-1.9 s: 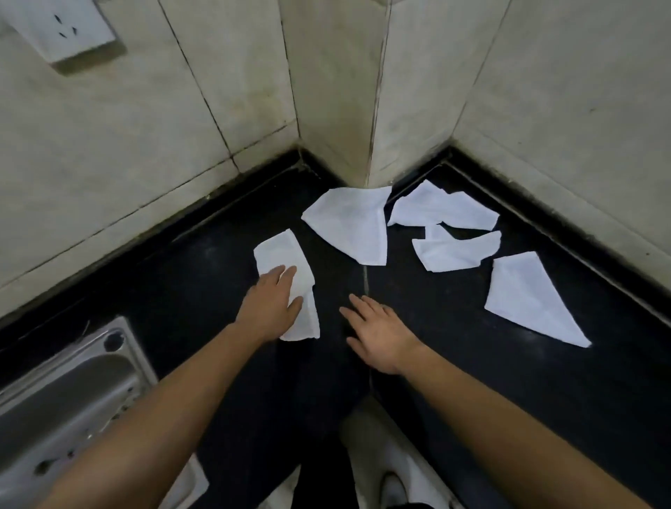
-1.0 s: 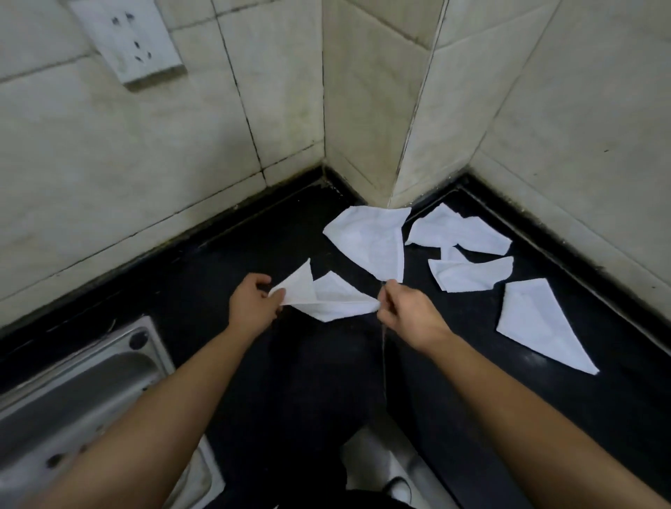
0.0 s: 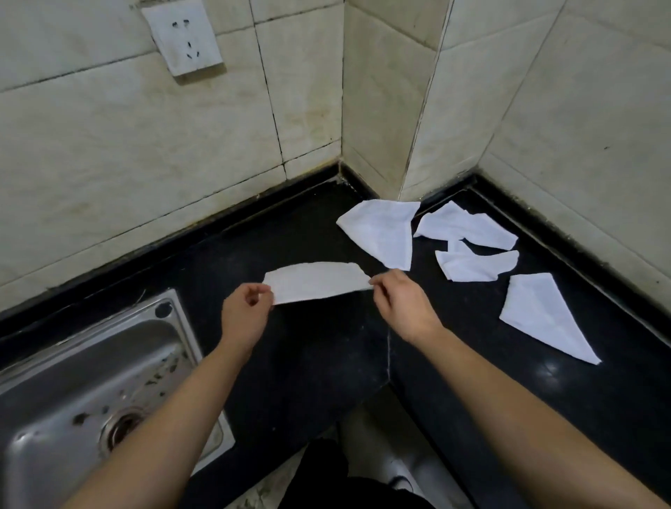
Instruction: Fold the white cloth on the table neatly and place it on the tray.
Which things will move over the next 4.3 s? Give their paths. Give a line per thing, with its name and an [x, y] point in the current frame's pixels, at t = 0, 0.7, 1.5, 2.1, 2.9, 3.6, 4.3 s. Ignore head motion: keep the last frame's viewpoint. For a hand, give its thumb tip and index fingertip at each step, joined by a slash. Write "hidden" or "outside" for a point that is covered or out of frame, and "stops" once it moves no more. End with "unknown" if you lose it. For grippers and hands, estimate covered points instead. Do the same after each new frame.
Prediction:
white cloth: [318, 281] [314, 347] [308, 323] [304, 324] [312, 321] [294, 324] [273, 330]
left hand: [269, 293]/[270, 291] [282, 406]/[284, 400] [257, 311]/[256, 310] [285, 332]/[275, 307] [317, 334]/[300, 300] [255, 314]/[235, 311] [243, 336]/[247, 328]
right hand: [377, 289]/[372, 281] [377, 372]/[369, 368] [347, 289]/[344, 285] [321, 326]/[329, 294] [344, 310]/[351, 322] [318, 301]/[320, 299] [259, 325]/[265, 320]

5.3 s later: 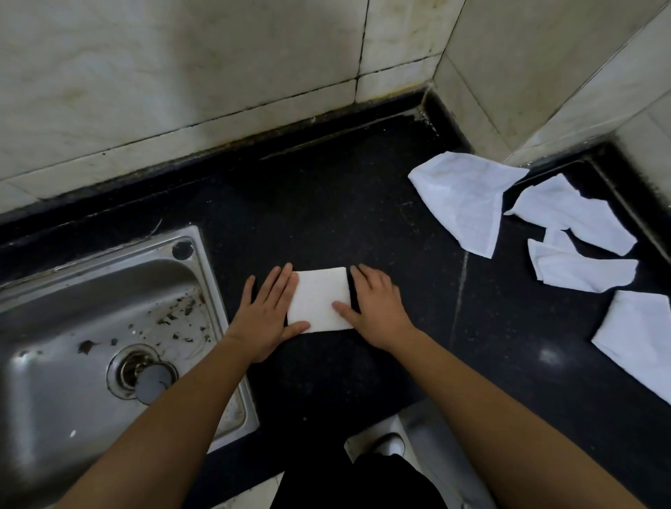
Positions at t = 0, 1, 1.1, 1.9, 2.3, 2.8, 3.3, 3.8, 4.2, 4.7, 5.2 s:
white cloth: [319, 300] [399, 298] [422, 302] outside hidden hidden hidden hidden hidden hidden hidden
left hand: [307, 319]/[292, 272] [341, 255]/[339, 268] [393, 261]/[386, 280] outside unknown
right hand: [335, 301]/[355, 266] [418, 295]/[417, 293] [447, 303]/[446, 293] outside unknown

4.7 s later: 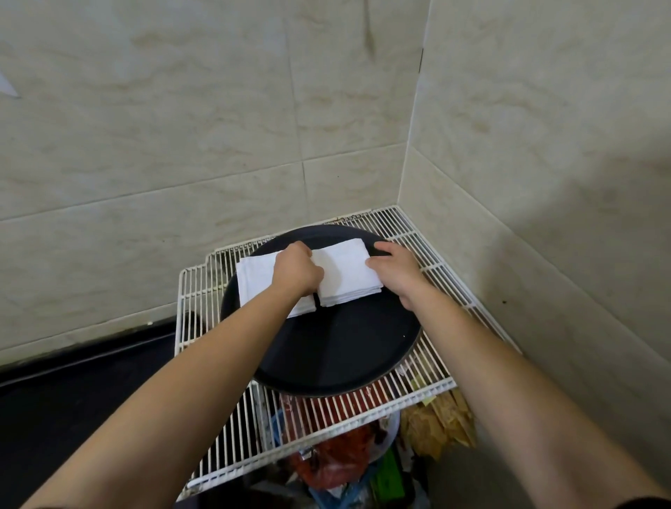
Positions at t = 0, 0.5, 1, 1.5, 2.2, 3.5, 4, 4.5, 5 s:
left hand: [314, 268]/[308, 254] [232, 235]/[211, 196] outside unknown
right hand: [369, 263]/[375, 246] [322, 201]/[333, 175] outside unknown

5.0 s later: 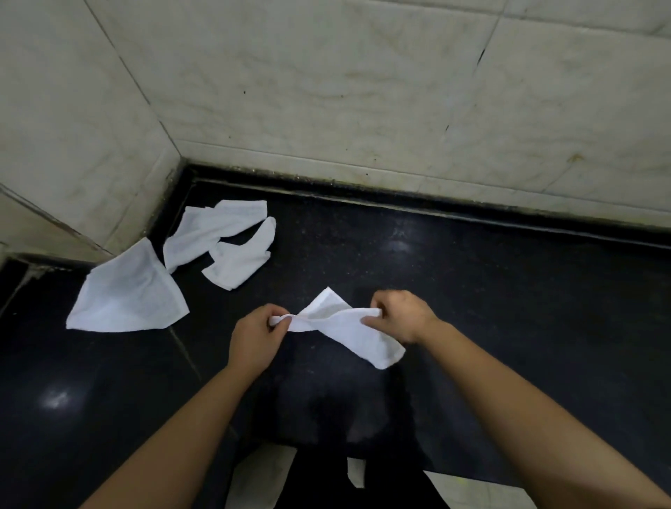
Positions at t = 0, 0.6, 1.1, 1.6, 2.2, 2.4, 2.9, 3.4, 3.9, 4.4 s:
white cloth: [342, 326] [313, 248] [324, 353] [321, 334] [321, 329] [321, 329] [310, 333] [323, 330] stops
left hand: [288, 321]/[289, 320] [268, 277]/[266, 273] [284, 434]/[291, 425] [268, 338]/[263, 335] [265, 316]/[262, 318] [270, 316]/[256, 309] [296, 336]/[284, 309] [297, 335]/[284, 309] [332, 342]/[313, 308] [301, 319]/[280, 296]
right hand: [365, 317]/[378, 315] [377, 263]/[384, 262] [388, 394]/[385, 386] [370, 313]/[369, 310] [365, 296]/[364, 295] [363, 297]/[366, 285] [315, 336]/[316, 304] [345, 325]/[356, 292] [361, 312]/[374, 302] [354, 310]/[357, 302]

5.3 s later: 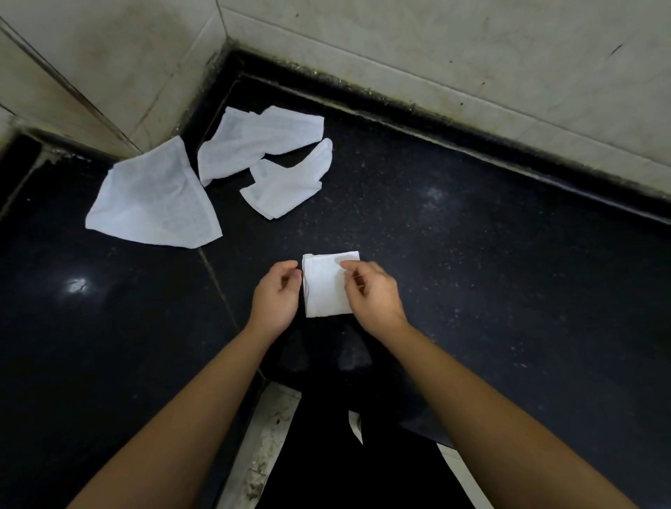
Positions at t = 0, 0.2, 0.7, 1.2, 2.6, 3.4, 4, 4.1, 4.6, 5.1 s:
white cloth: [329, 284] [336, 283] [332, 283] [335, 283] outside outside outside outside outside outside
left hand: [298, 273]/[298, 263] [319, 281]/[315, 254] [322, 292]/[312, 258] [321, 292]/[311, 259] [612, 349]/[609, 314] outside outside outside outside outside
right hand: [350, 273]/[343, 262] [355, 287]/[359, 254] [343, 295]/[351, 254] [353, 273]/[363, 265] outside outside outside outside outside outside

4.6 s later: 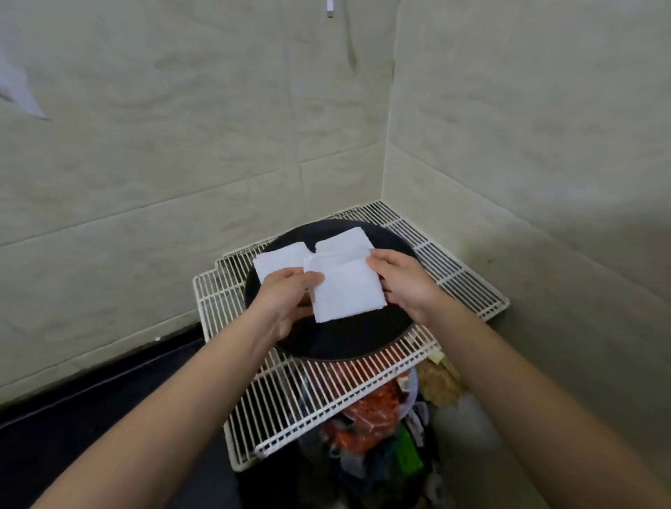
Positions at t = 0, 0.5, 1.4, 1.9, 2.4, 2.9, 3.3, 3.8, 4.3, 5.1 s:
white cloth: [345, 284] [353, 238] [355, 244] [355, 244] hidden hidden hidden hidden hidden hidden
left hand: [322, 279]/[321, 276] [325, 251]/[325, 247] [287, 210]/[269, 202] [15, 346]/outside unknown
right hand: [369, 258]/[363, 254] [364, 227]/[358, 225] [365, 191]/[364, 186] [133, 269]/[125, 217] outside unknown

